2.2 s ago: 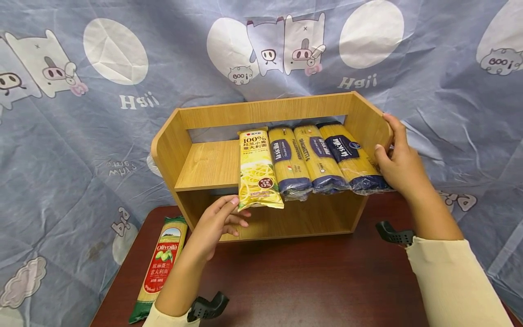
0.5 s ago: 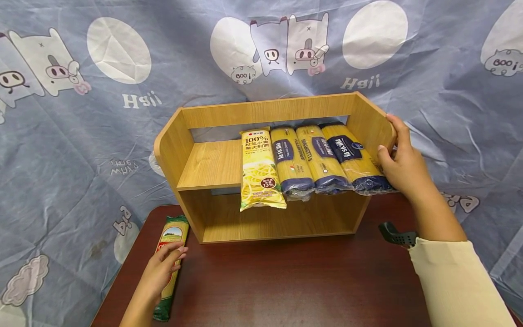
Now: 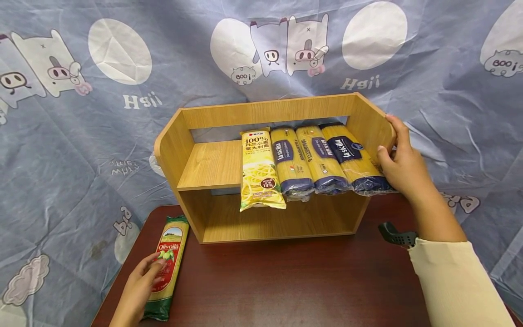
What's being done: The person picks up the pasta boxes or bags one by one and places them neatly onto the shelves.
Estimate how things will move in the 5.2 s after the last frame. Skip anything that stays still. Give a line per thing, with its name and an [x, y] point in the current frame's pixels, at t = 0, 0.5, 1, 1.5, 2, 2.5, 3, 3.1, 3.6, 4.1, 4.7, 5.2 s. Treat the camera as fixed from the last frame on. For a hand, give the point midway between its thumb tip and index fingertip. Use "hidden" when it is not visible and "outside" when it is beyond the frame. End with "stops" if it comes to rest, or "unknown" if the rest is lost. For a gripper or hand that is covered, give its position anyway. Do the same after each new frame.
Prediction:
green and red Olivoilà spaghetti bag: [165, 265] [165, 265] [165, 266] [166, 266] [167, 265] [168, 264] [170, 265] [170, 266] [170, 266] [169, 262] [166, 255] [158, 248]
left hand: [167, 254] [154, 269] [158, 278] [163, 283] [172, 286] [174, 276] [173, 274] [173, 275] [176, 273] [174, 272] [172, 269] [168, 266]

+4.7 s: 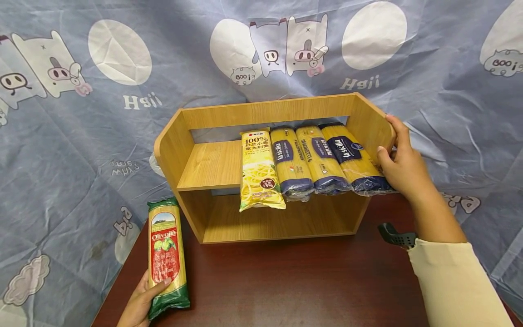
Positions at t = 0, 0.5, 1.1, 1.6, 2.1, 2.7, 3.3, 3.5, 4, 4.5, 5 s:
green and red Olivoilà spaghetti bag: [166, 255] [158, 248] [152, 241] [152, 240] [172, 236] [192, 228] [205, 224] [206, 224] [209, 218] [211, 207] [214, 196]
left hand: [173, 270] [168, 266] [164, 263] [165, 265] [180, 264] [196, 257] [209, 250] [210, 249] [212, 242] [211, 227] [214, 214]

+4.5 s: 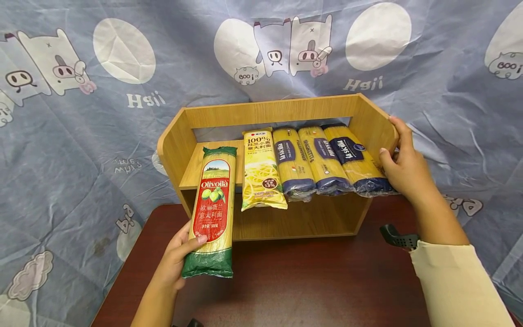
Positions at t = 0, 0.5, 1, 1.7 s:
green and red Olivoilà spaghetti bag: [213, 206] [216, 195] [221, 187] [220, 186]
left hand: [213, 226] [216, 213] [218, 200] [216, 207]

